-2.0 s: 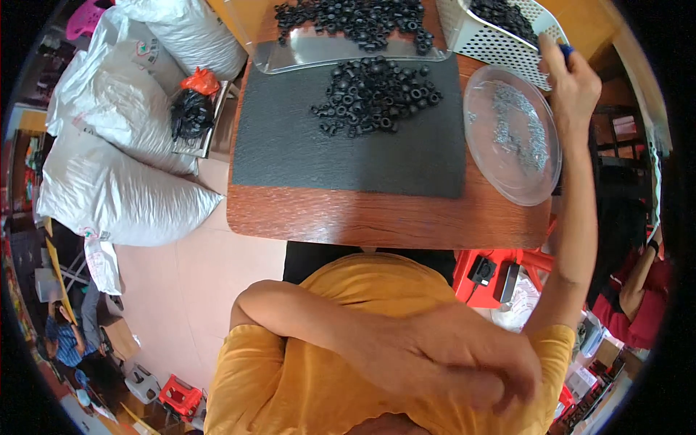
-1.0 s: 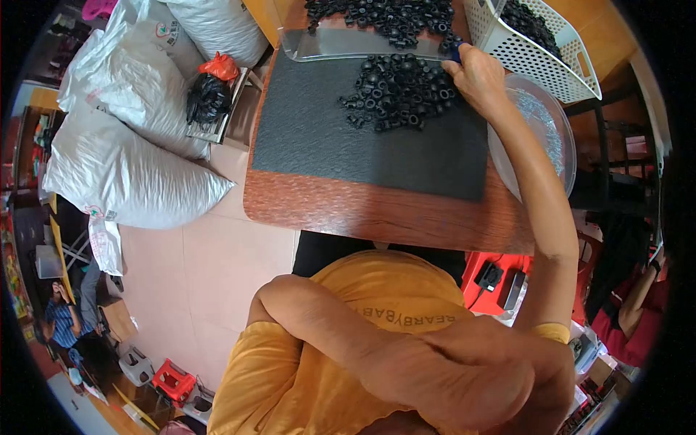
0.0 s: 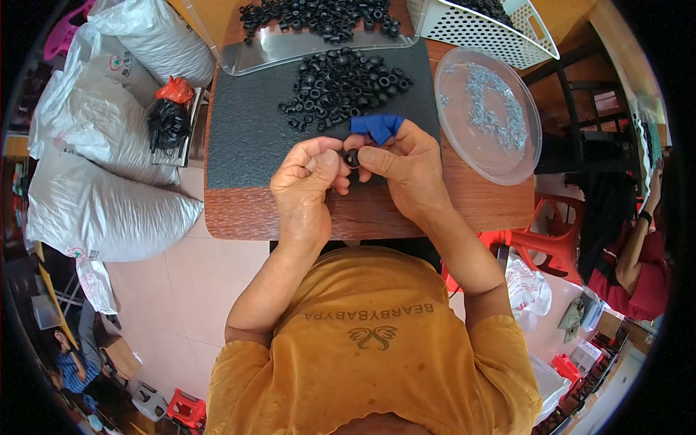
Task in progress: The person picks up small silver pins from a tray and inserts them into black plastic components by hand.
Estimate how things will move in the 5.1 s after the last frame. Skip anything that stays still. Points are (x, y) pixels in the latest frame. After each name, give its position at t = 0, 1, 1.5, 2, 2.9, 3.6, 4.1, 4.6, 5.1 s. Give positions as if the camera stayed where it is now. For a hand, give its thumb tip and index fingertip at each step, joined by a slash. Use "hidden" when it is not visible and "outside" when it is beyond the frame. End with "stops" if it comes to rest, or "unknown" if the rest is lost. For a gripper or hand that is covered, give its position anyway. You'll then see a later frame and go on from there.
black plastic component: (351, 158) (340, 163) (352, 169) (340, 168) (339, 170) (339, 171) (339, 170) (344, 168) (358, 180)
left hand: (336, 154)/(335, 141) (327, 159)/(332, 147) (353, 172)/(354, 157) (339, 169)/(338, 159) (337, 170)/(335, 160) (337, 171)/(336, 161) (336, 170)/(335, 160) (341, 170)/(343, 158) (356, 184)/(359, 169)
right hand: (360, 154)/(359, 131) (352, 158)/(356, 151) (363, 162)/(356, 146) (464, 73)/(469, 70) (463, 87)/(466, 82) (463, 97)/(477, 99) (486, 138)/(496, 136) (473, 146)/(483, 139) (381, 189)/(383, 175)

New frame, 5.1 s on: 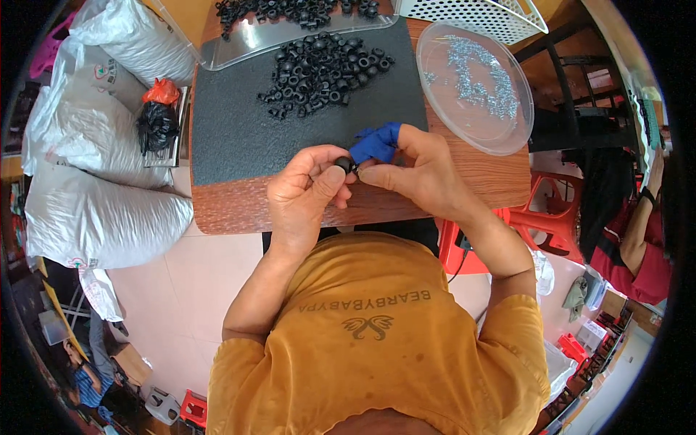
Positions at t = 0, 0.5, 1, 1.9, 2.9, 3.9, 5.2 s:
black plastic component: (343, 164) (346, 171) (334, 166) (332, 170) (319, 154) (330, 167) (336, 177)
small silver pin: (356, 169) (350, 164) (345, 159) hidden (346, 137) hidden hidden
left hand: (340, 168)/(343, 152) (346, 176)/(347, 161) (333, 168)/(337, 157) (328, 168)/(336, 161) (312, 152)/(322, 148) (329, 168)/(334, 155) (336, 183)/(337, 163)
right hand: (366, 172)/(369, 158) (361, 168)/(364, 158) (353, 160)/(357, 150) (343, 163)/(351, 149) (353, 141)/(355, 130) (351, 173)/(354, 165) (352, 173)/(355, 168)

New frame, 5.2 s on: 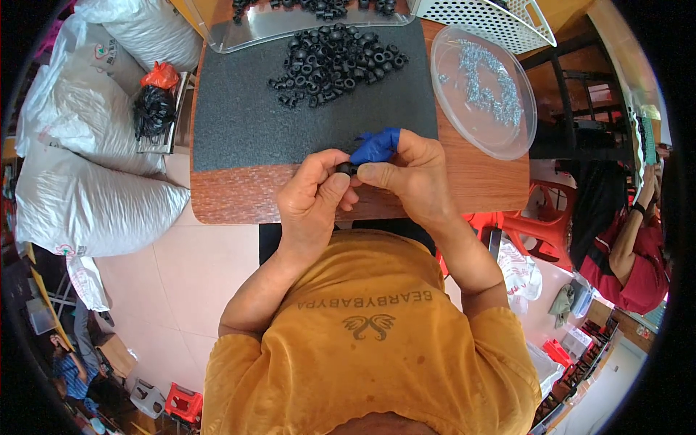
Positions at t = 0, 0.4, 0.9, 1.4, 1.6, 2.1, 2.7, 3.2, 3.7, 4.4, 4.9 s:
black plastic component: (346, 170) (345, 170) (345, 173) (347, 170) (347, 171) (349, 175) (348, 180) (359, 184) (357, 170) (358, 181) (357, 182)
left hand: (345, 176)/(347, 156) (346, 176)/(351, 160) (348, 178)/(350, 162) (353, 176)/(352, 161) (352, 177)/(351, 165) (351, 181)/(351, 168) (348, 185)/(351, 171) (351, 183)/(357, 181) (346, 169)/(351, 168) stops
right hand: (363, 167)/(367, 162) (361, 169)/(365, 168) (359, 171)/(363, 166) (363, 171)/(366, 167) (363, 169)/(366, 164) (364, 175)/(368, 168) (365, 182)/(367, 172) (368, 190)/(370, 178) (350, 193)/(365, 171) (351, 195)/(375, 191) (354, 196)/(374, 184)

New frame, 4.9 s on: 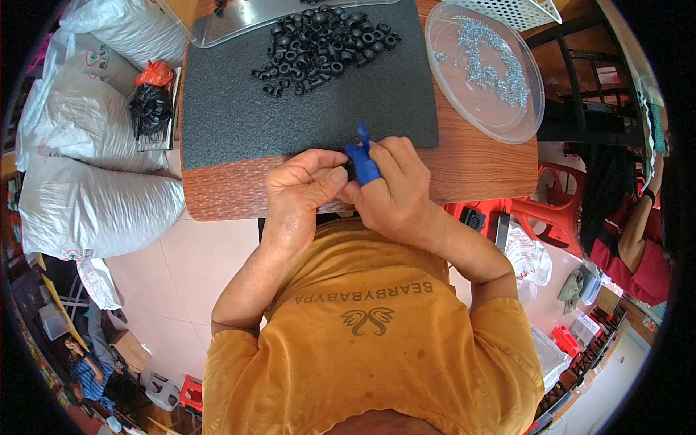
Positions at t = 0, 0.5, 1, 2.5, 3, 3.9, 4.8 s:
left hand: (342, 171)/(347, 157) (349, 165)/(355, 153) (344, 161)/(350, 151) (356, 182)/(353, 161) (359, 184)/(355, 163) (358, 181)/(361, 164) (345, 162)/(351, 157)
right hand: (347, 186)/(367, 173) (350, 186)/(369, 166) (356, 191)/(365, 166) (371, 180)/(377, 168) (373, 181)/(379, 169) (375, 179)/(377, 169) (373, 182)/(383, 166)

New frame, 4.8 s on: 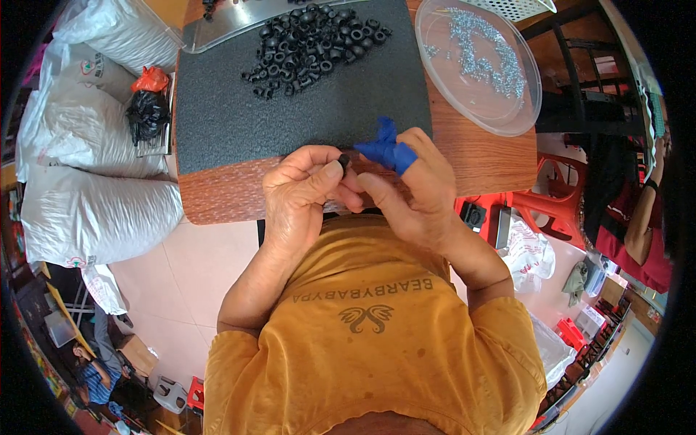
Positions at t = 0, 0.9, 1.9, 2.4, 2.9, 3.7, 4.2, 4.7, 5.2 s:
black plastic component: (344, 162) (357, 173) (361, 178) (400, 122) hidden hidden hidden hidden hidden
left hand: (336, 162)/(343, 157) (345, 159)/(354, 160) (356, 172)/(368, 185) (331, 151)/(352, 155) (259, 117)/(263, 110) (300, 89)/(296, 71) (299, 92)/(298, 70) (308, 89)/(303, 71) (321, 110)/(330, 88)
right hand: (365, 182)/(374, 165) (355, 180)/(370, 166) (362, 186)/(384, 189) (401, 120)/(424, 113) outside (440, 91)/(444, 80) (387, 95)/(397, 91) (486, 100)/(493, 96) (453, 56)/(457, 53)

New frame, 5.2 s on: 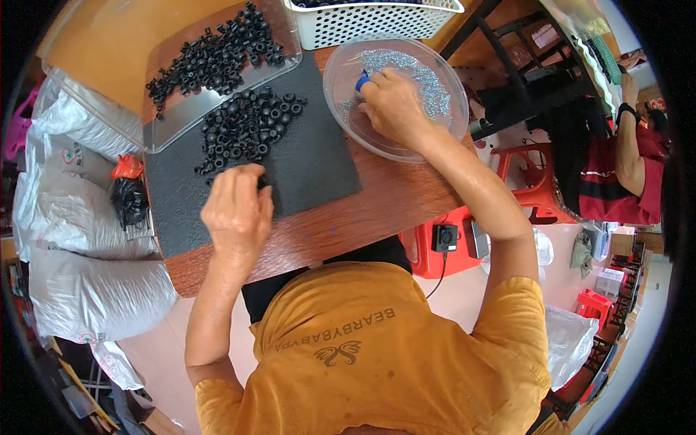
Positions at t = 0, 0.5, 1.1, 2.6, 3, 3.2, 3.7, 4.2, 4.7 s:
black plastic component: (262, 182) (287, 189) (264, 175) (262, 189) (264, 195) (262, 194) (264, 196) (261, 201) (263, 202)
left hand: (260, 189)/(259, 172) (281, 192)/(281, 178) (257, 172)/(259, 164) (259, 197)/(256, 180) (264, 203)/(260, 188) (259, 202)/(255, 186) (261, 206)/(258, 189) (262, 206)/(258, 191) (270, 209)/(259, 195)
right hand: (371, 99)/(372, 96) (375, 95)/(383, 89) (375, 100)/(365, 91) (277, 189)/(278, 173) (277, 190)/(280, 179) (280, 190)/(276, 176) (277, 191)/(281, 182) (274, 195)/(274, 183) (270, 198)/(275, 188)

